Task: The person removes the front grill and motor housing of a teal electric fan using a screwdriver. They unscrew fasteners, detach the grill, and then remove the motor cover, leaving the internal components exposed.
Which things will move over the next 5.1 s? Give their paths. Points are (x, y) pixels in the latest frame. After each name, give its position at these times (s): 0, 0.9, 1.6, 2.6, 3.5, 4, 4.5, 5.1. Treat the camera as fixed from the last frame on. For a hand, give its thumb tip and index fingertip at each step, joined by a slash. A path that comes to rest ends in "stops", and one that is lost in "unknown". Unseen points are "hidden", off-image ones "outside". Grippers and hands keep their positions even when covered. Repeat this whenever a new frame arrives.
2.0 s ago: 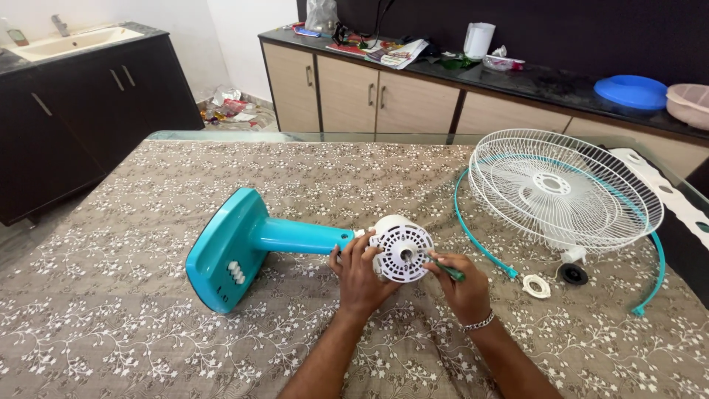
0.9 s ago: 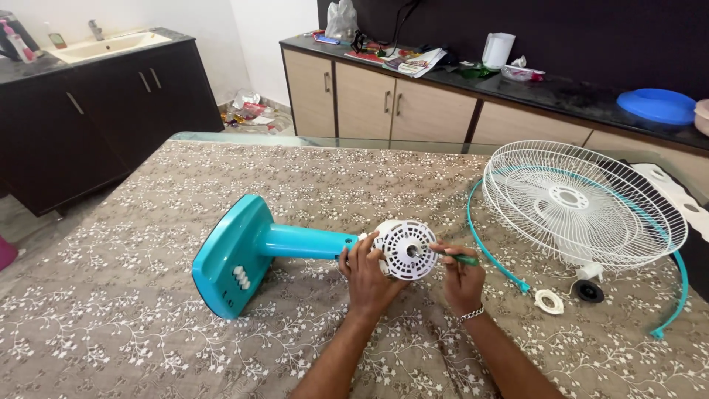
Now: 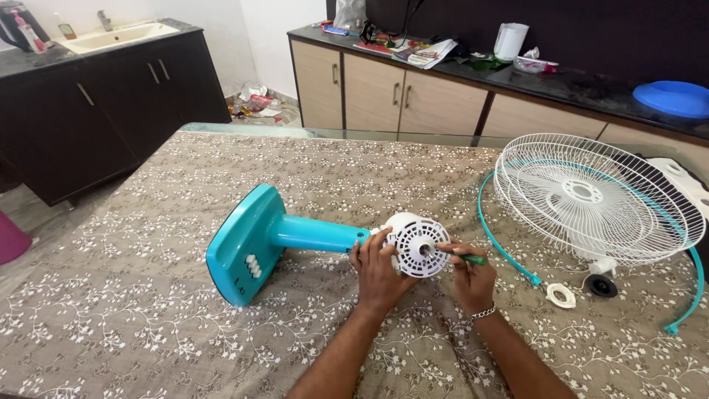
green-handled screwdriver: (463, 257) (460, 260) (450, 257) stops
right hand: (455, 257)/(457, 250) (447, 258)/(453, 252) (443, 265)/(457, 252) (443, 272)/(447, 264) (456, 263)/(461, 253) (451, 265)/(456, 256) (448, 269)/(454, 263) (450, 266)/(457, 257)

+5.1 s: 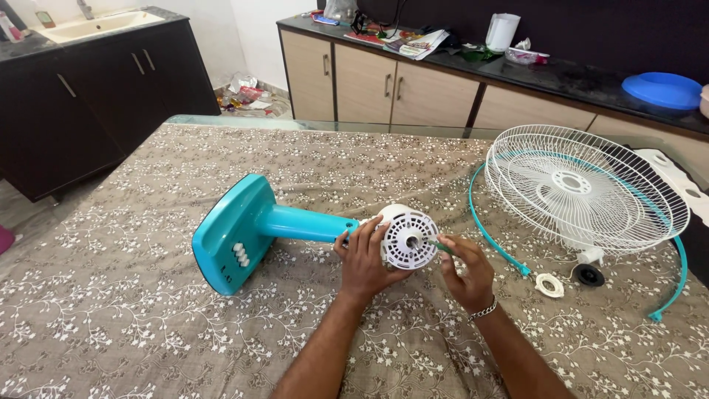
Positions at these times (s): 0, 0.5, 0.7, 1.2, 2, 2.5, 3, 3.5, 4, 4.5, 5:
right hand: (440, 255)/(446, 246) (441, 257)/(447, 248) (441, 254)/(449, 245) (443, 254)/(453, 243) (429, 247)/(438, 245) (423, 247)/(429, 241) stops

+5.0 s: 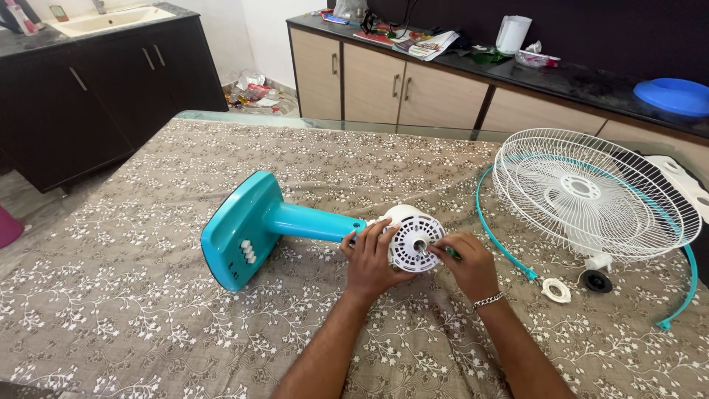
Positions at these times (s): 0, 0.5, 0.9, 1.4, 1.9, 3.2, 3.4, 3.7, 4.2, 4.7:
green-handled screwdriver: (450, 252) (450, 252) (450, 248) (455, 251) (453, 251) (452, 251) (450, 250) (450, 252) (459, 251) (509, 247)
right hand: (431, 251)/(437, 243) (431, 252)/(436, 241) (432, 250)/(436, 239) (431, 252)/(437, 238) (431, 250)/(436, 240) (432, 250)/(440, 240) (430, 252)/(438, 242) (433, 254)/(438, 246) (439, 249)/(448, 246) (490, 253)/(499, 252)

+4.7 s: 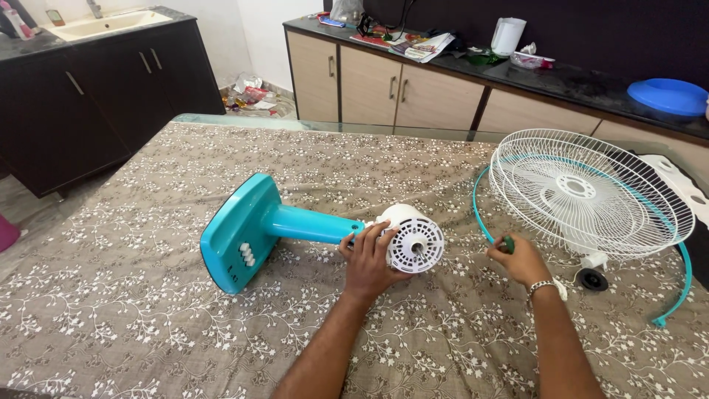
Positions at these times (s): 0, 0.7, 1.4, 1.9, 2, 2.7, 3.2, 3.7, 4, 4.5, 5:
green-handled screwdriver: (505, 245) (487, 239) (453, 262) (442, 263) (440, 262) (436, 264) (437, 276) (426, 280) (428, 280) (425, 283) (418, 272)
right hand: (486, 251)/(495, 250) (485, 232)/(474, 232) (452, 268)/(451, 257) (428, 268)/(442, 255) (427, 265)/(441, 250) (424, 270)/(430, 255) (424, 279)/(433, 270) (419, 294)/(424, 286) (421, 289)/(422, 290) (428, 273)/(420, 284) (417, 278)/(418, 272)

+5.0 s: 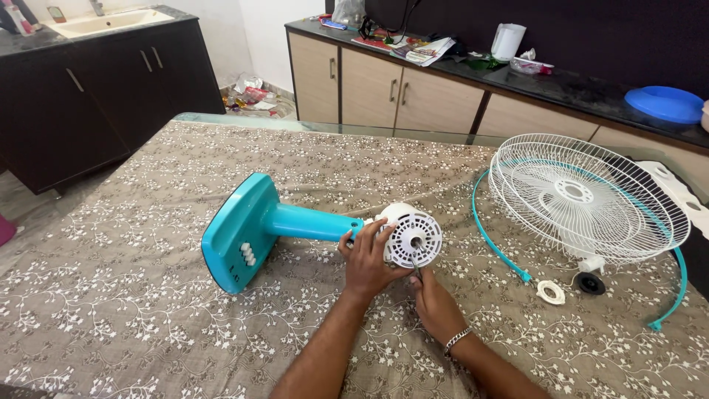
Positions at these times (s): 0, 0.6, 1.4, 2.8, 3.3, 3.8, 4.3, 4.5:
green-handled screwdriver: (418, 273) (420, 277) (418, 271) (460, 245) (445, 270) (439, 274) (439, 276) (434, 275)
left hand: (421, 267)/(394, 221) (421, 268)/(391, 222) (421, 268)/(389, 225) (425, 268)/(379, 215) (423, 268)/(383, 215) stops
right hand: (416, 278)/(418, 272) (422, 278)/(411, 279) (415, 279)/(416, 280) (456, 250)/(449, 244) (442, 271)/(440, 260) (426, 274)/(437, 264) stops

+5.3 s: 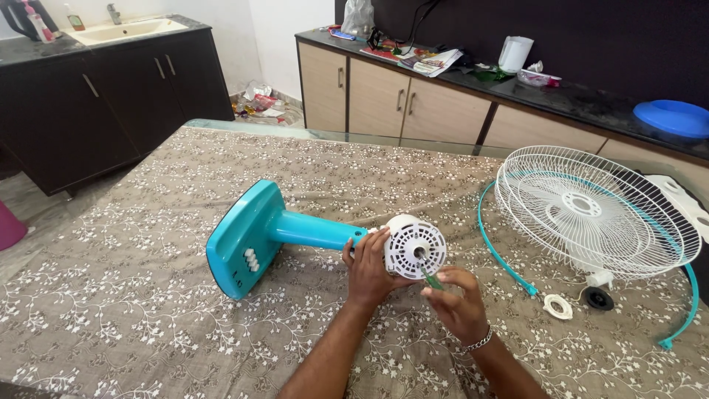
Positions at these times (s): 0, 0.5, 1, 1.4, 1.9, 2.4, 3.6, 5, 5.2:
green-handled screwdriver: (431, 280) (426, 281) (425, 277) (427, 276) (429, 282) (430, 282) (457, 260) (429, 266) (428, 270)
right hand: (427, 293)/(429, 286) (421, 297)/(423, 290) (423, 295)/(423, 288) (426, 293)/(428, 285) (426, 297)/(426, 288) (425, 298)/(426, 289) (465, 255)/(465, 255) (420, 272)/(428, 264) (419, 275)/(426, 270)

